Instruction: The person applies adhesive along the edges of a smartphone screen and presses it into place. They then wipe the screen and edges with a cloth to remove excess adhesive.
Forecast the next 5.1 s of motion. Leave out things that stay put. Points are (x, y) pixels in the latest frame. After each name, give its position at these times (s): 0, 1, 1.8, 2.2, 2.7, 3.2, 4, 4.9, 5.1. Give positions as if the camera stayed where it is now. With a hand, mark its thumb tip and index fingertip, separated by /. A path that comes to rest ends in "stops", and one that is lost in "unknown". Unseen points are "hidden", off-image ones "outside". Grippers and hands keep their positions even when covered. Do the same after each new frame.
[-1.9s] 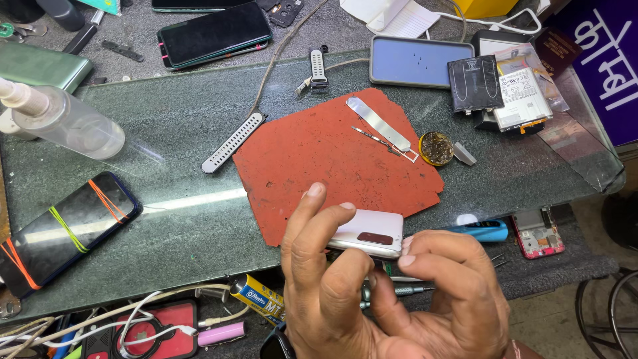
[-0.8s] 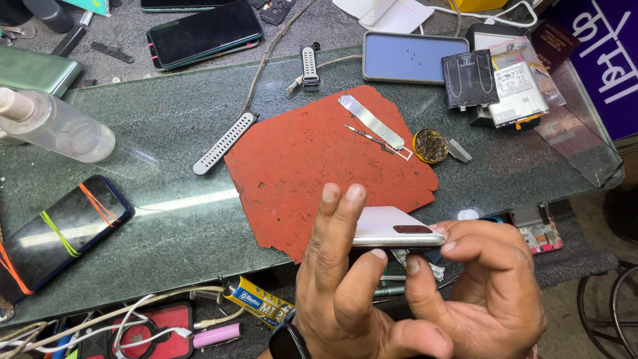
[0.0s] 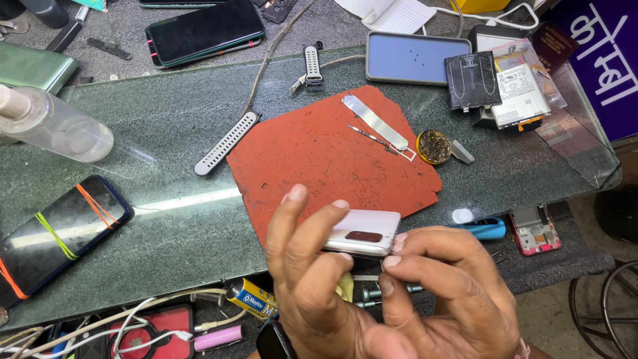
white smartphone with black screen: (359, 232) (309, 221) (307, 219) (303, 213) (307, 213) (306, 211) stops
green circuit board strip: (382, 265) (382, 265) hidden hidden (447, 246) (424, 229) (408, 220) (387, 218) (375, 219)
left hand: (405, 320)/(339, 258) (308, 229)/(244, 238) (303, 231)/(244, 237) (281, 219)/(233, 229) (286, 224)/(231, 229) (279, 217)/(231, 229) (269, 216)/(223, 223) (264, 208)/(223, 219) (269, 213)/(226, 223)
right hand: (378, 273)/(399, 258) (421, 280)/(423, 255) (400, 274)/(386, 266) (402, 291)/(406, 278) (452, 262)/(441, 238) (410, 233)/(416, 220) (397, 227)/(405, 215) (386, 222)/(397, 215) (374, 226)/(385, 217)

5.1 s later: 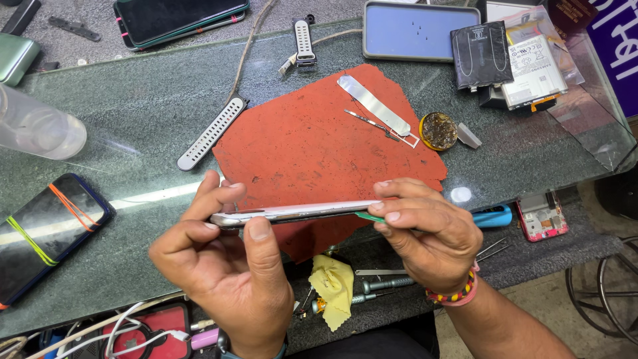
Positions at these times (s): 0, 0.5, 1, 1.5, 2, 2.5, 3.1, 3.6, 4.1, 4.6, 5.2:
white smartphone with black screen: (299, 213) (298, 223) (297, 230) (306, 233) (309, 240) (341, 237) (394, 220) (434, 196) (448, 198) (373, 330) (368, 336)
green circuit board strip: (379, 218) (348, 233) (345, 238) (335, 247) (334, 260) (358, 200) (383, 139) stops
left hand: (261, 221)/(213, 233) (260, 242)/(221, 244) (264, 262)/(236, 256) (284, 265)/(252, 260) (299, 277)/(261, 263) (343, 259)/(299, 259) (390, 253)/(394, 231) (439, 263)/(407, 161) (406, 229)/(454, 168) (314, 307)/(400, 303) (320, 307)/(396, 306)
right hand: (378, 224)/(390, 215) (348, 243)/(361, 229) (343, 247)/(360, 237) (333, 263)/(347, 246) (333, 279)/(347, 253) (411, 188)/(421, 173) (412, 251)/(442, 230) (464, 200)/(498, 178) (473, 211)/(496, 178) (406, 310)/(403, 297) (403, 315)/(400, 301)

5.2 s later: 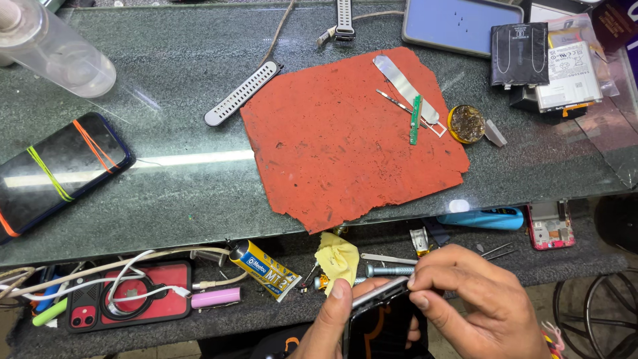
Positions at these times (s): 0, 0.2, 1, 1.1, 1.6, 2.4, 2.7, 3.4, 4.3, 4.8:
white smartphone with black screen: (379, 314) (383, 320) (399, 316) (399, 321) (380, 281) (363, 180) (365, 178) (366, 178) (368, 175) (376, 190)
left hand: (334, 280)/(407, 291) (330, 282)/(413, 294) (377, 250)/(434, 301) (384, 247)/(430, 291) (370, 228)/(386, 249) (334, 246)/(336, 144) (322, 241)/(324, 144) (324, 236)/(307, 139) (334, 231)/(317, 137) (380, 259)/(329, 184)
right hand: (418, 299)/(417, 285) (423, 306)/(423, 292) (458, 325)/(410, 248) (460, 325)/(407, 252) (443, 287)/(407, 213) (417, 204)/(401, 133) (426, 203)/(405, 128) (432, 199)/(404, 123) (417, 214)/(433, 170) (391, 240)/(411, 187)

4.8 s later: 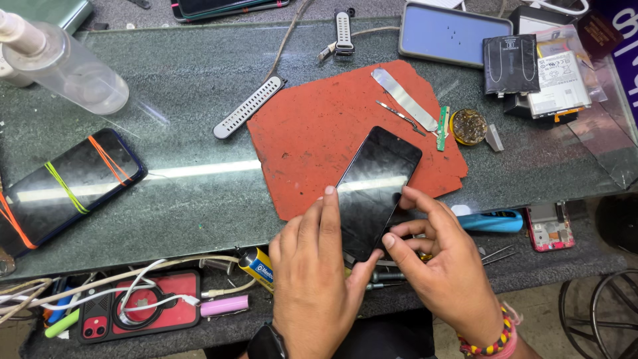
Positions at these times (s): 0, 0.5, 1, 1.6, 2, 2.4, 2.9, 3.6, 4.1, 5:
white smartphone with black screen: (371, 193) (376, 197) (379, 195) (391, 204) (388, 192) (390, 183) (393, 182) (388, 177) (338, 176) (338, 174)
yellow and blue adhesive tube: (261, 269) (261, 269) (261, 269) (261, 269) (261, 269) (261, 269) (268, 272) (429, 275) (470, 283) (505, 226)
left hand: (377, 260)/(326, 188) (385, 304)/(350, 224) (376, 314)/(351, 226) (344, 227)/(383, 147) (350, 215)/(380, 140) (345, 197)/(383, 131) (338, 192)/(380, 127) (332, 191)/(365, 128) (286, 208)/(302, 129) (282, 207)/(289, 125)
right hand: (388, 241)/(404, 189) (370, 246)/(398, 179) (388, 257)/(387, 178) (393, 248)/(392, 177) (423, 229)/(399, 163) (420, 237)/(419, 184) (270, 306)/(274, 263) (452, 321)/(427, 267) (490, 297)/(486, 275) (551, 230)/(555, 205)

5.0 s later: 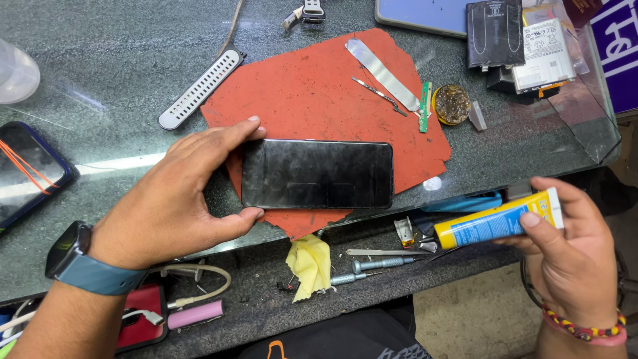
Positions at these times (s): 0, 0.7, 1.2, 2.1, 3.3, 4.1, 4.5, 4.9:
yellow and blue adhesive tube: (496, 222) (520, 229) (494, 187) (463, 271) hidden (421, 278) (320, 325) (290, 313)
left hand: (253, 215)/(255, 118) (252, 219)/(253, 122) (252, 215)/(252, 122) (254, 217)/(254, 129) (248, 216)/(249, 132) (253, 216)/(262, 158) outside/(305, 264) (305, 329)/(290, 272)
right hand: (532, 215)/(536, 189) (546, 238)/(559, 202) (530, 193)/(545, 158) (453, 299)/(437, 241) (371, 263)/(370, 252) (398, 289)/(392, 256) (357, 314)/(351, 268) (328, 274)/(327, 260)

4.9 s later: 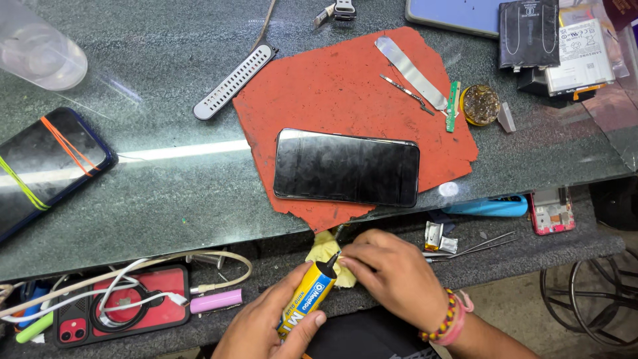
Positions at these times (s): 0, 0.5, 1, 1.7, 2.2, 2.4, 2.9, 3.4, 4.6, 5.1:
yellow and blue adhesive tube: (306, 299) (320, 316) (340, 354) (339, 337) (407, 305) (411, 295) (452, 273) (556, 224) (512, 186) (516, 186)
yellow cloth: (332, 255) (361, 319) (375, 295) (392, 264) (384, 244) stops
left hand: (317, 318)/(305, 262) (305, 351)/(321, 292) outside/(333, 340) (331, 352)/(342, 311) (347, 290)/(364, 209) (296, 215)/(327, 116) (282, 200)/(312, 127) (281, 200)/(300, 122) (279, 203)/(289, 112) (278, 203)/(288, 111)
right hand: (344, 265)/(343, 252) (357, 312)/(362, 305) outside/(406, 346) (396, 315)/(382, 276) (408, 338)/(392, 305) (422, 320)/(397, 285) (467, 301)/(449, 264) (602, 231)/(592, 215) (547, 178)/(544, 170) (547, 180)/(552, 169)

